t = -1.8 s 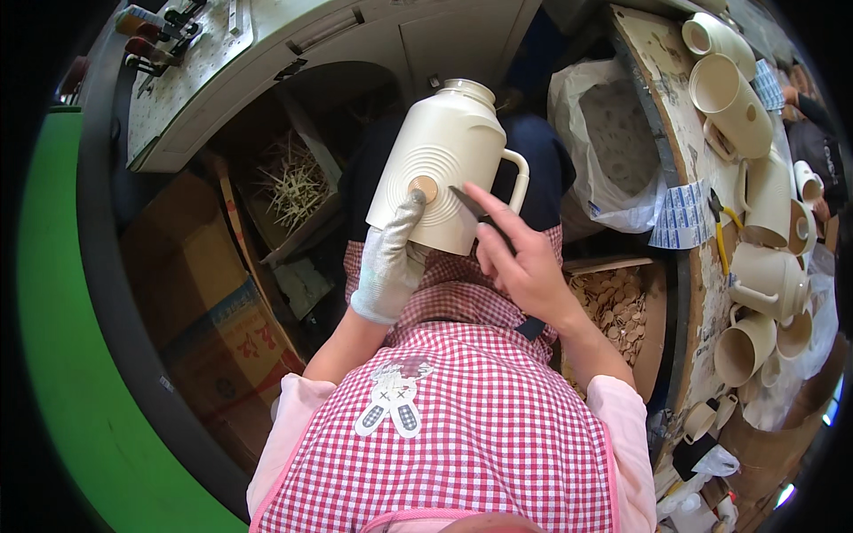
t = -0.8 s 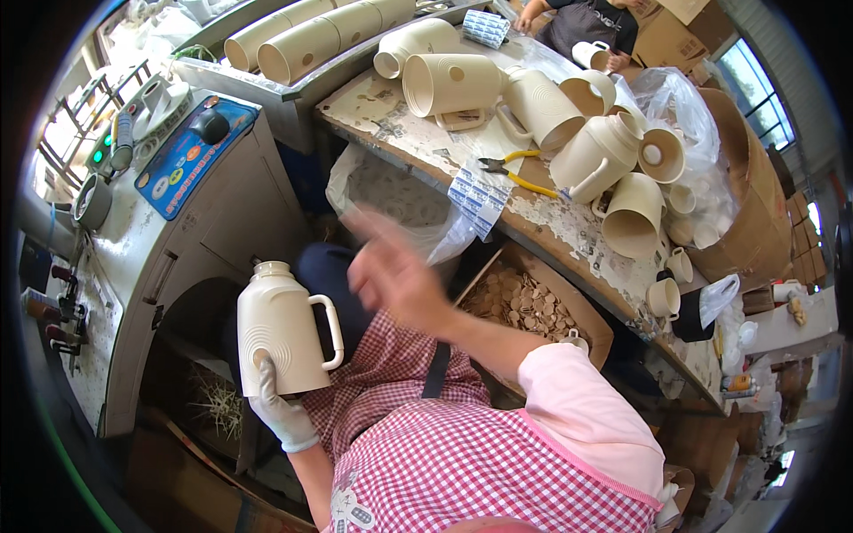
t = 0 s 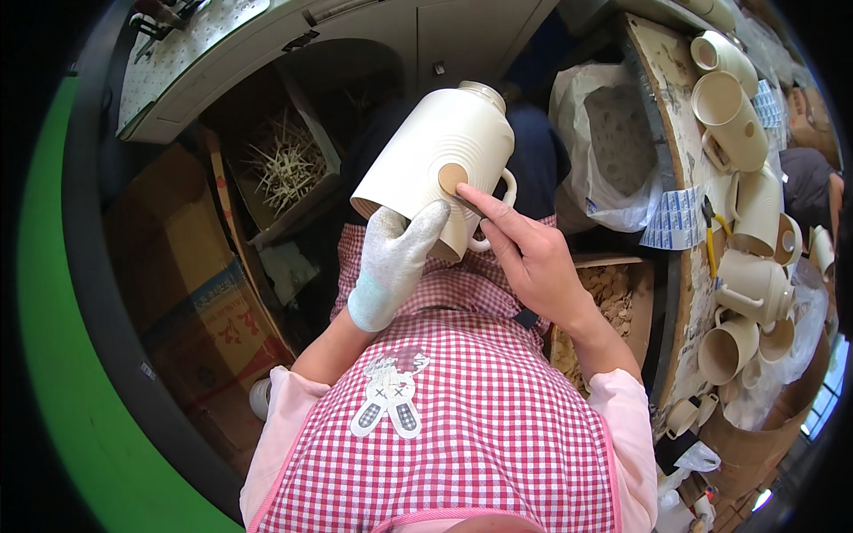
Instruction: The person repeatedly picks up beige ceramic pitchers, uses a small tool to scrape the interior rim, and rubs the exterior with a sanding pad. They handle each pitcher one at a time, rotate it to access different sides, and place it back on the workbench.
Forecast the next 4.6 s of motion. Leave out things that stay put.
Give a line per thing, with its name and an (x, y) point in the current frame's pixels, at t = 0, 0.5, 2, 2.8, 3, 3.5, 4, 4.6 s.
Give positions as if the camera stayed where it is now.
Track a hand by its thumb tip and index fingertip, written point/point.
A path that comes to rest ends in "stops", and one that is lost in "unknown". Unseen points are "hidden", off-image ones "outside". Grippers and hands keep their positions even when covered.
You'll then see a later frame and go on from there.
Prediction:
beige pitcher with handle: (435, 167) (437, 167) (483, 165) hidden hidden (117, 39) hidden hidden
beige pitcher with handle: (261, 397) (261, 397) (261, 397) (261, 397) (261, 397) (261, 397) (261, 397) (228, 324)
black and yellow utility knife: (471, 209) (471, 209) (618, 177) (523, 137) (531, 140) (534, 141) (572, 134) (524, 173)
right hand: (484, 229)/(465, 189) (483, 237)/(467, 187) (589, 171)/(593, 129) (514, 127)/(523, 123) (517, 131)/(525, 131) (522, 127)/(529, 126) (551, 120)/(562, 118) (497, 138)/(485, 137)

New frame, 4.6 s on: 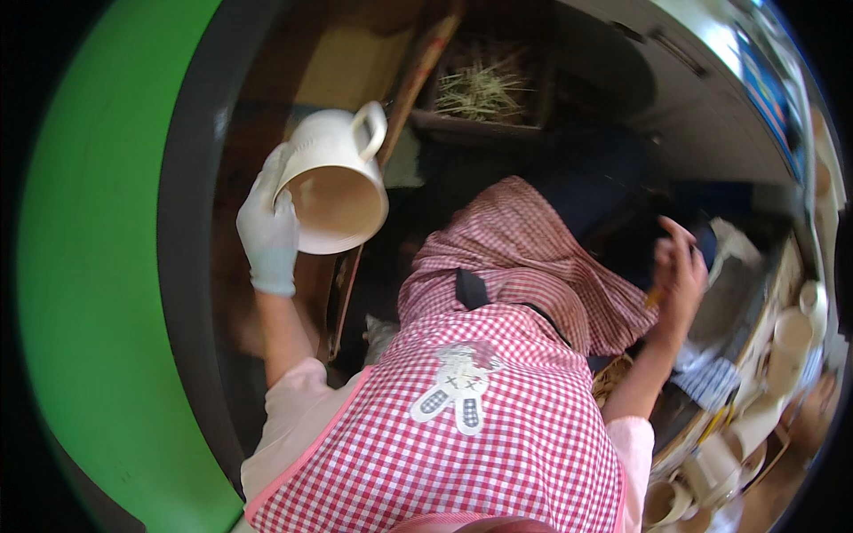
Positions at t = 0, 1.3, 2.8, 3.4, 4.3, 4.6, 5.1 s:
beige pitcher with handle: (332, 180) (612, 209) (602, 168) (539, 15) (559, 68) (547, 45) (641, 177)
black and yellow utility knife: (674, 270) (666, 263) (661, 233) (765, 357) stops
white plastic sprue: hidden (597, 230) hidden outside hidden hidden hidden
small white and blue sticker: hidden hidden hidden hidden (731, 302) (716, 261) (678, 222)
left hand: (289, 192)/(290, 159) (595, 250)/(614, 224) (558, 158)/(569, 120) outside (527, 74)/(500, 61) (539, 87)/(514, 42) (621, 248)/(668, 152)
right hand: (680, 231)/(668, 220) (669, 293)/(667, 272) (672, 275)/(659, 272) (731, 312)/(735, 310) (727, 303)/(724, 302) (711, 268)/(711, 262) (670, 276)/(694, 228)

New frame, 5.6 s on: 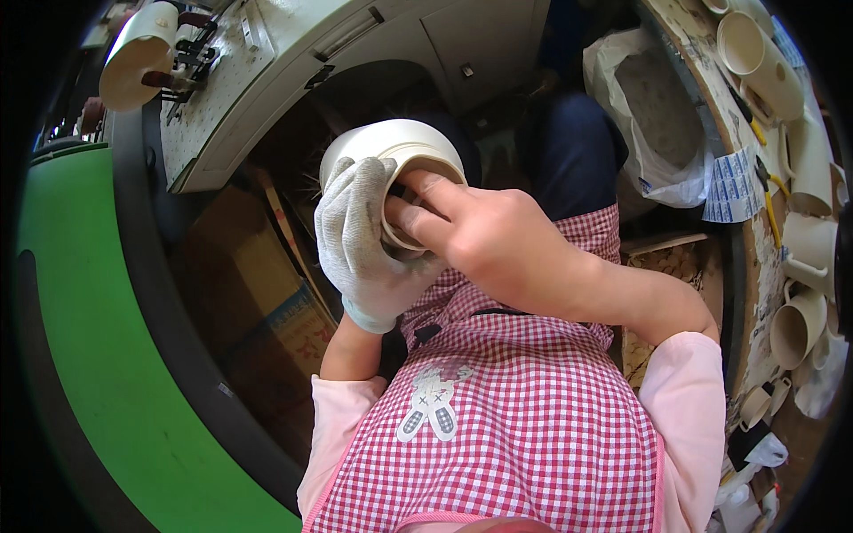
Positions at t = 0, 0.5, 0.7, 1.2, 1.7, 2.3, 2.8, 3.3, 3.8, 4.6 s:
beige pitcher with handle: (137, 56) (137, 56) (137, 56) (137, 56) (137, 56) hidden hidden outside hidden hidden
beige pitcher with handle: (393, 173) (396, 177) (399, 177) (536, 161) (506, 154) (509, 189) (516, 187) (519, 194) (516, 196) (498, 178)
left hand: (452, 226)/(376, 162) (469, 236)/(403, 167) (473, 233)/(410, 159) (384, 183)/(430, 194) (454, 204)/(479, 165) (448, 225)/(477, 183) (451, 220)/(480, 180) (449, 225)/(478, 187) (441, 222)/(459, 188) (447, 209)/(463, 187)
right hand: (440, 236)/(403, 205) (439, 214)/(426, 208) (464, 230)/(443, 216) (646, 90)/(623, 98) outside unknown

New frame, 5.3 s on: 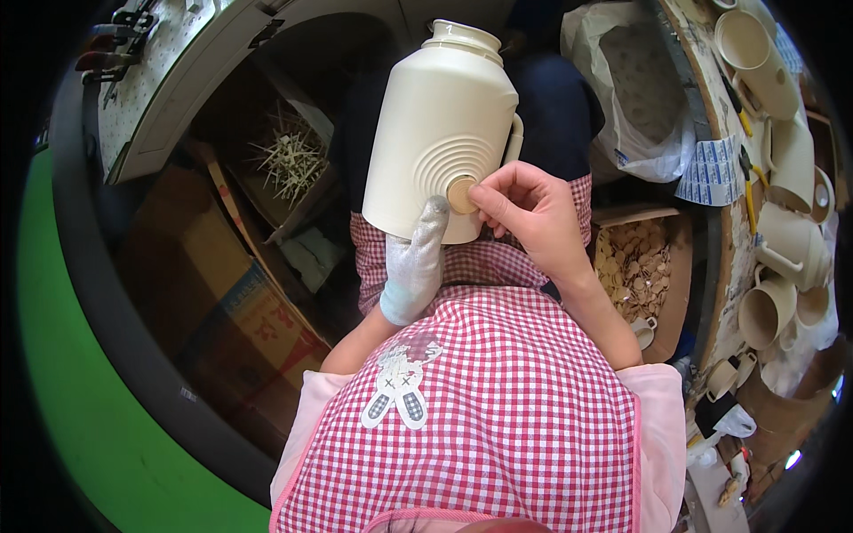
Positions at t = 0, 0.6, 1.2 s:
round tan disc: (461, 195) (469, 204) (446, 186)
left hand: (437, 201)/(441, 174) (449, 202)/(431, 174) (428, 192)/(425, 162)
right hand: (474, 193)/(477, 195) (474, 197)/(484, 207) (448, 178)/(498, 157)

